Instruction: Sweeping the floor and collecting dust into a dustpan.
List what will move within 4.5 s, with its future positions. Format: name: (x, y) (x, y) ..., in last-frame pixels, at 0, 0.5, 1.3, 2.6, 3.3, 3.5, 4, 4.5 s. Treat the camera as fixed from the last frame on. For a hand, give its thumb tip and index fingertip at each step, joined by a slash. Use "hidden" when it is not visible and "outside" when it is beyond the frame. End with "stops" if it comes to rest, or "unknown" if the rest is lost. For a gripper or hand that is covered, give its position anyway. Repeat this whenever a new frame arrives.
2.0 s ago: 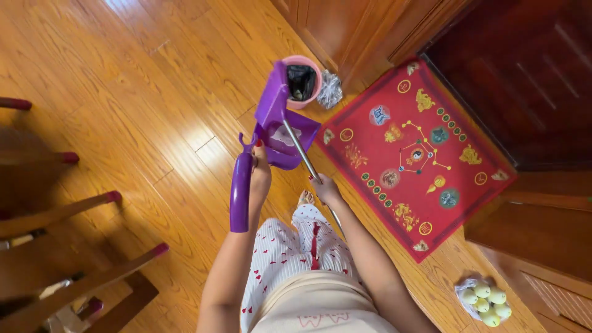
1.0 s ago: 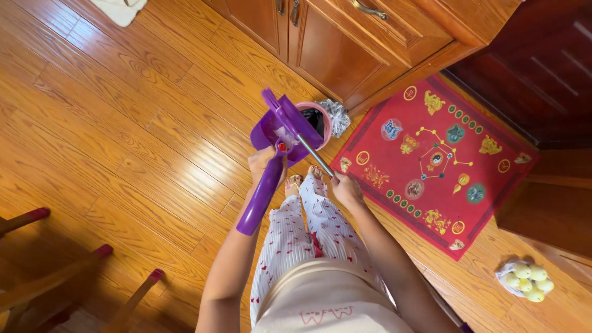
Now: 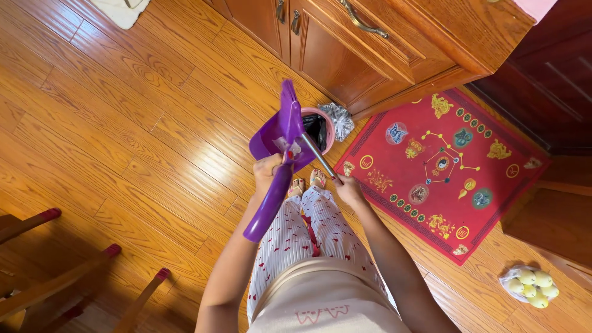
purple long-handled dustpan: (276, 145) (272, 141) (276, 137) (286, 154) (294, 149) (290, 150) (278, 139) (275, 134)
purple broom with metal handle: (333, 176) (341, 176) (354, 198) (336, 179) (350, 171) (343, 170) (348, 173) (369, 187)
left hand: (289, 160)/(285, 169) (301, 153)/(290, 163) (308, 156)/(295, 165) (296, 158)/(290, 170) (301, 150)/(294, 163) (301, 155)/(296, 163) (301, 150)/(291, 158) (308, 147)/(296, 160)
right hand: (335, 179)/(335, 174) (342, 180)/(343, 175) (324, 178)/(323, 176) (321, 170)/(321, 173) (348, 172)/(348, 171) (344, 173)/(343, 171) (347, 174)/(346, 171) (336, 168)/(338, 163)

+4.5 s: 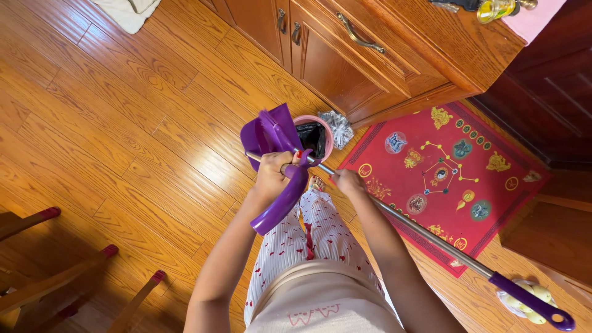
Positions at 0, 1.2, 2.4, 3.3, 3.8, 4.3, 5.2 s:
purple long-handled dustpan: (271, 143) (269, 147) (278, 170) (281, 172) (274, 168) (280, 165) (252, 168)
purple broom with metal handle: (365, 196) (360, 189) (338, 193) (351, 184) (345, 181) (353, 186) (381, 188)
left hand: (303, 157)/(291, 169) (293, 162)/(286, 172) (285, 167)/(281, 180) (282, 160)/(276, 174) (283, 161)/(279, 177) (284, 158)/(278, 175) (262, 173)/(261, 183)
right hand: (333, 176)/(336, 171) (346, 180)/(349, 180) (328, 187)/(326, 187) (347, 182)/(349, 180) (340, 178)/(342, 173) (345, 179)/(349, 177) (333, 178)/(334, 175)

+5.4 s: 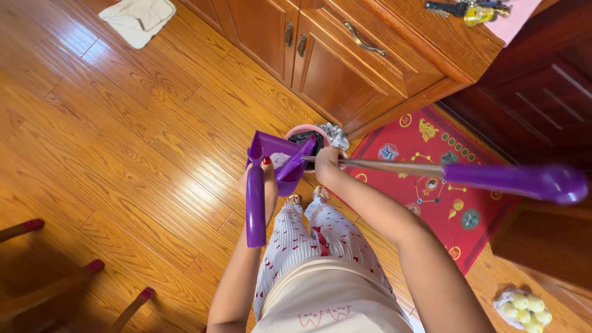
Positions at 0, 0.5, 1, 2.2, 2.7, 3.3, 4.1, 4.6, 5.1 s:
purple long-handled dustpan: (273, 164) (281, 190) (318, 230) (413, 234) (383, 192) (383, 182) (350, 177) (344, 181) (344, 181)
purple broom with metal handle: (379, 166) (317, 132) (327, 249) (473, 266) (457, 207) (419, 159) (414, 165) (397, 167) (393, 184)
left hand: (268, 159)/(269, 167) (311, 198)/(302, 190) (362, 264)/(345, 282) (483, 242)/(483, 271) (444, 169)/(432, 178) (445, 143)/(430, 160) (425, 147)/(418, 150) (445, 196)/(435, 209) (490, 220)/(492, 225)
right hand: (333, 166)/(334, 164) (310, 150)/(305, 148) (328, 248)/(325, 245) (484, 277)/(478, 271) (462, 214)/(460, 211) (423, 170)/(420, 167) (423, 163)/(411, 160) (405, 168)/(396, 157) (383, 188)/(368, 186)

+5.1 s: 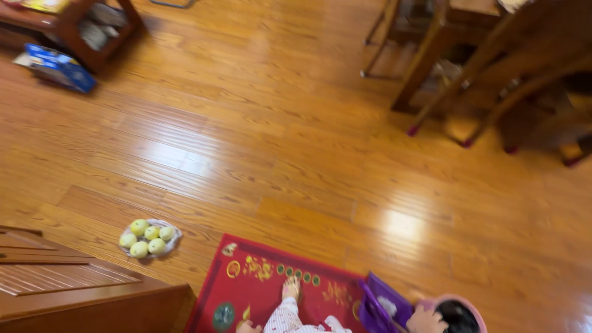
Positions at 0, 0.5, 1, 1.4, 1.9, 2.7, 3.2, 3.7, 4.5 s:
left hand: (262, 325)/(250, 319) (267, 295)/(258, 293) (267, 303)/(257, 302) (267, 298)/(259, 297) (266, 301)/(258, 299) (268, 297)/(259, 294) (267, 298)/(258, 295) (267, 299)/(258, 297) (266, 303)/(257, 300)
right hand: (409, 313)/(419, 307) (341, 275)/(345, 264) (345, 273)/(350, 266) (339, 274)/(342, 268) (340, 277)/(343, 271) (343, 286)/(347, 279) (342, 285)/(346, 278) (340, 284)/(345, 277) (338, 280)/(342, 274)

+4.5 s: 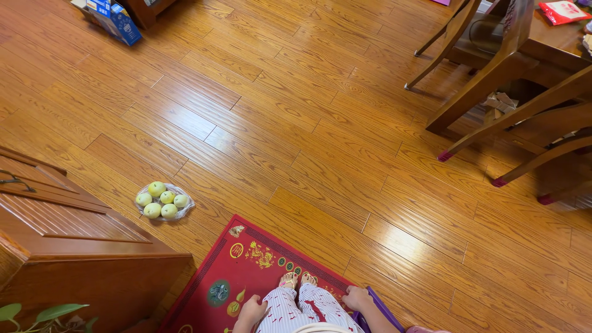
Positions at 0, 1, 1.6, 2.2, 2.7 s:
right hand: (343, 298)/(347, 293) (342, 294)/(345, 288) (339, 291)/(343, 284) (337, 286)/(340, 279) (338, 286)/(341, 278)

